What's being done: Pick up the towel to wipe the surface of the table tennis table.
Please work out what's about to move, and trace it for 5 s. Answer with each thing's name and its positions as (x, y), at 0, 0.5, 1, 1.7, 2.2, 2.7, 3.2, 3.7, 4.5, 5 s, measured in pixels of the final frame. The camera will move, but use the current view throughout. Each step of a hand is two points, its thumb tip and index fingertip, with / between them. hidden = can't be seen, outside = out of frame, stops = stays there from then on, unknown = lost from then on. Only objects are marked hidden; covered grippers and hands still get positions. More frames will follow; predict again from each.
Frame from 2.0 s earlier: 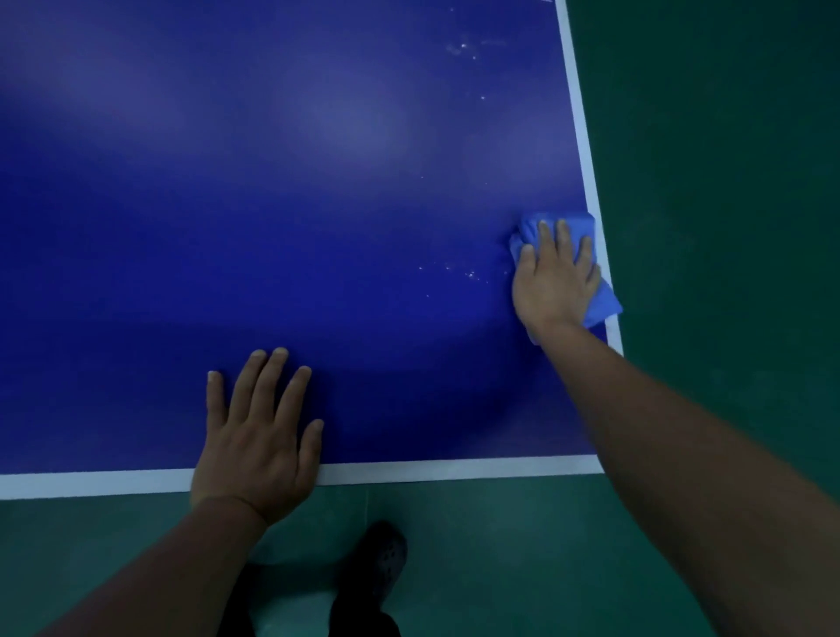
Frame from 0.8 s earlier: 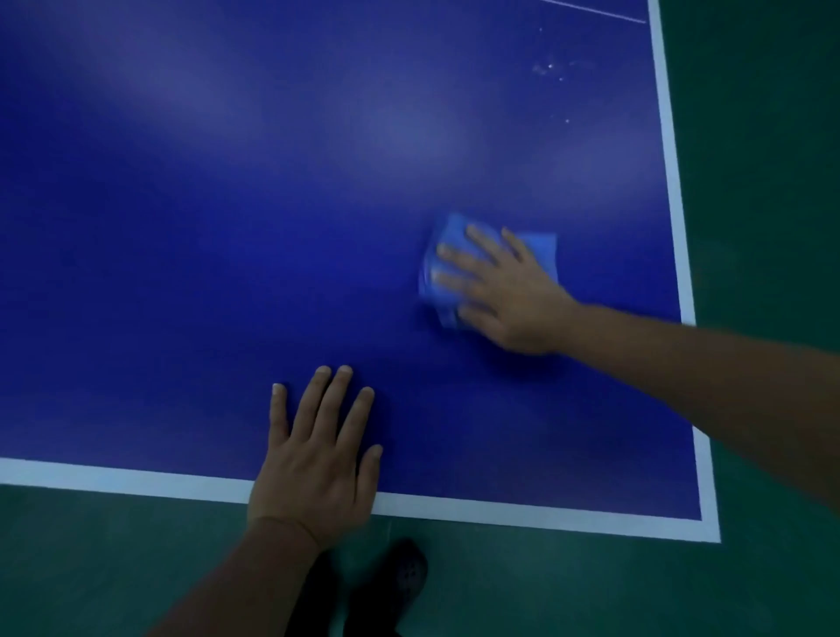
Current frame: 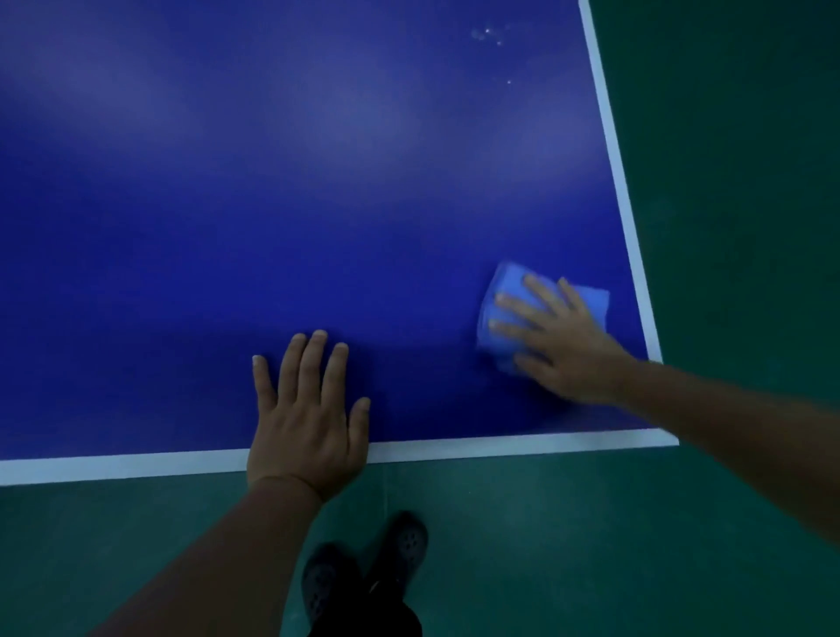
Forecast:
blue folded towel: (538, 318) (560, 369) (534, 380) (596, 242) (521, 208) (454, 168) (506, 74) (538, 105) (479, 57) (335, 17)
left hand: (360, 397)/(332, 349) (358, 396)/(334, 356) (361, 397)/(335, 355) (475, 318)/(444, 289) (479, 282)/(435, 263) (476, 279)/(436, 260) (473, 278)/(431, 262) (481, 218)/(426, 224) (448, 194)/(397, 215) (445, 202)/(399, 214)
right hand: (514, 355)/(485, 318) (514, 387)/(510, 347) (489, 403)/(486, 361) (561, 252)/(548, 225) (508, 245)/(479, 221) (439, 199)/(409, 169) (474, 83)/(465, 56) (515, 123)/(491, 99) (467, 86)/(436, 74) (320, 40)/(291, 24)

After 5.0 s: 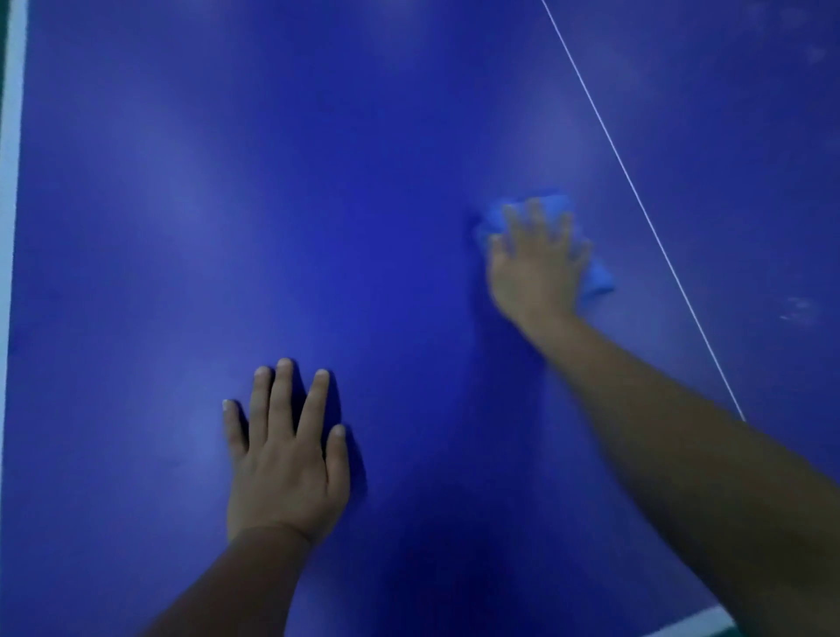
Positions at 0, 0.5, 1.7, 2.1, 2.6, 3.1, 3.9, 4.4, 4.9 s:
blue folded towel: (542, 248) (537, 268) (589, 497) (705, 531) (643, 318) (652, 498) (811, 470) outside outside
left hand: (332, 425)/(312, 374) (339, 424)/(327, 375) (347, 429)/(331, 374) (499, 486)/(477, 429) (505, 485)/(486, 426) (508, 486)/(486, 426) (510, 484)/(484, 427) (681, 486)/(615, 443) (681, 480)/(622, 437)
right hand: (499, 240)/(513, 212) (492, 269)/(503, 234) (531, 500)/(544, 446) (647, 503)/(670, 459) (600, 304)/(615, 274) (597, 510)/(603, 459) (762, 446)/(776, 411) (806, 438)/(795, 393) (839, 438)/(827, 392)

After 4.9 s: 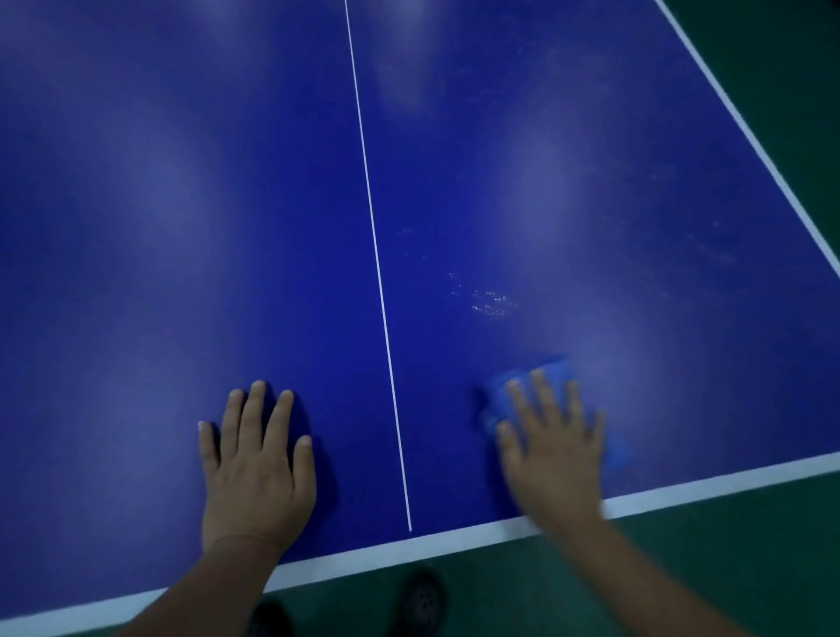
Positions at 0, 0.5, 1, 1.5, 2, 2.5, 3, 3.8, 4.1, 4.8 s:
blue folded towel: (551, 420) (538, 377) (466, 277) (547, 287) (336, 263) (431, 228) (528, 285) (510, 457) (525, 395) (626, 409)
left hand: (299, 440)/(279, 400) (299, 438)/(281, 400) (298, 442)/(280, 401) (300, 442)/(282, 404) (303, 443)/(282, 402) (300, 446)/(278, 406) (300, 444)/(279, 404) (304, 440)/(281, 396) (305, 441)/(283, 396) (335, 442)/(309, 405)
right hand: (506, 427)/(519, 386) (495, 383)/(507, 347) (427, 289)/(435, 259) (507, 287)/(523, 258) (293, 290)/(290, 250) (390, 237)/(402, 205) (490, 301)/(497, 266) (471, 500)/(461, 451) (480, 384)/(501, 346) (578, 392)/(593, 357)

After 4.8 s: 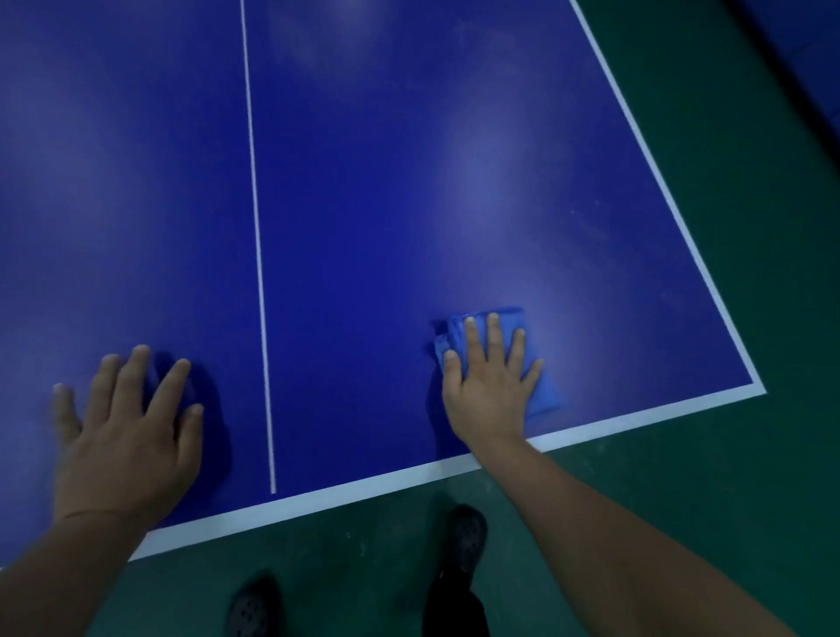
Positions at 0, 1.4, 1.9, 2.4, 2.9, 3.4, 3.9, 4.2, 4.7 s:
blue folded towel: (496, 368) (696, 274) (672, 245) (735, 350) (683, 333) (596, 241) (610, 248) (665, 257) (476, 276)
left hand: (190, 406)/(168, 371) (505, 384)/(471, 354) (506, 382)/(472, 352) (507, 381)/(474, 353) (505, 381)/(471, 353) (499, 383)/(462, 356) (499, 386)/(459, 359) (500, 387)/(459, 360) (495, 378)/(461, 356)
right hand: (453, 353)/(472, 321) (667, 261)/(674, 242) (645, 241)/(645, 219) (703, 337)/(707, 317) (650, 323)/(649, 301) (569, 240)/(567, 219) (584, 262)/(576, 235) (636, 251)/(640, 230) (443, 286)/(440, 251)

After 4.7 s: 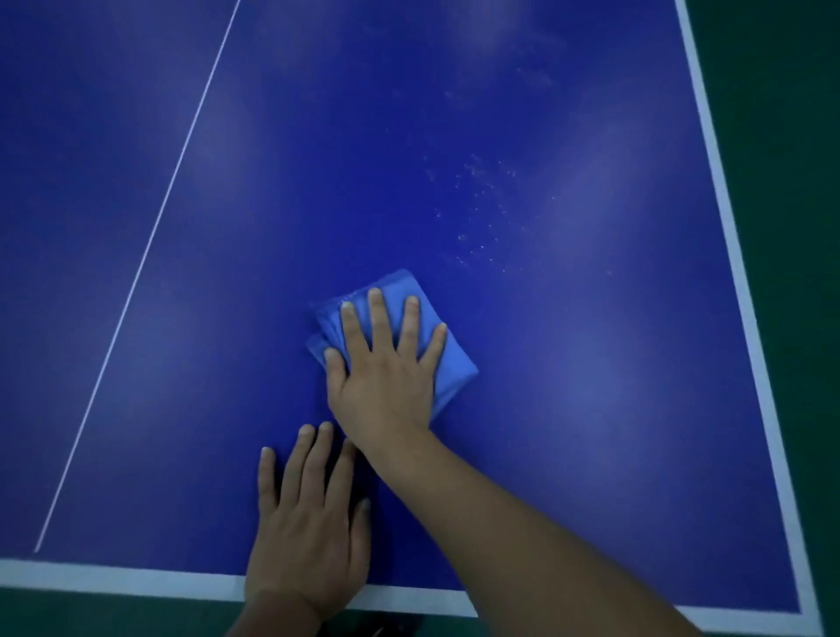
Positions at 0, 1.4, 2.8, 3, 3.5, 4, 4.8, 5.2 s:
blue folded towel: (391, 344) (413, 227) (696, 187) (706, 274) (715, 410) (669, 224) (434, 156) (419, 148)
left hand: (357, 489)/(340, 441) (393, 453)/(353, 420) (520, 393)/(476, 359) (524, 392)/(481, 356) (518, 387)/(484, 349) (519, 390)/(477, 362) (454, 299)/(404, 307) (459, 292)/(404, 302)
right hand: (334, 350)/(355, 304) (366, 239)/(366, 202) (657, 192)/(653, 162) (663, 292)/(653, 255) (679, 447)/(653, 401) (632, 236)/(614, 203) (440, 201)/(398, 193) (427, 192)/(387, 188)

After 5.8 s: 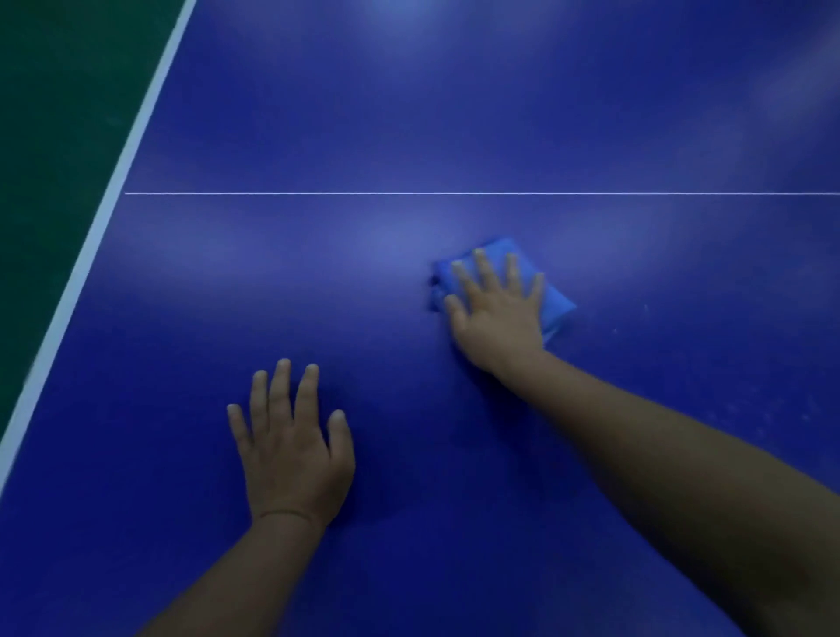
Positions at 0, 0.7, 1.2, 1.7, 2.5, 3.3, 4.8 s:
blue folded towel: (501, 293) (436, 227) (465, 227) (557, 243) (630, 260) (608, 513) outside
left hand: (335, 412)/(306, 369) (355, 394)/(325, 361) (358, 389)/(325, 358) (360, 388)/(325, 358) (357, 393)/(323, 360) (369, 398)/(350, 358) outside/(383, 621)
right hand: (452, 295)/(459, 263) (395, 235)/(399, 206) (425, 232)/(433, 202) (513, 231)/(531, 204) (585, 263)/(588, 232) (580, 566)/(544, 509) outside

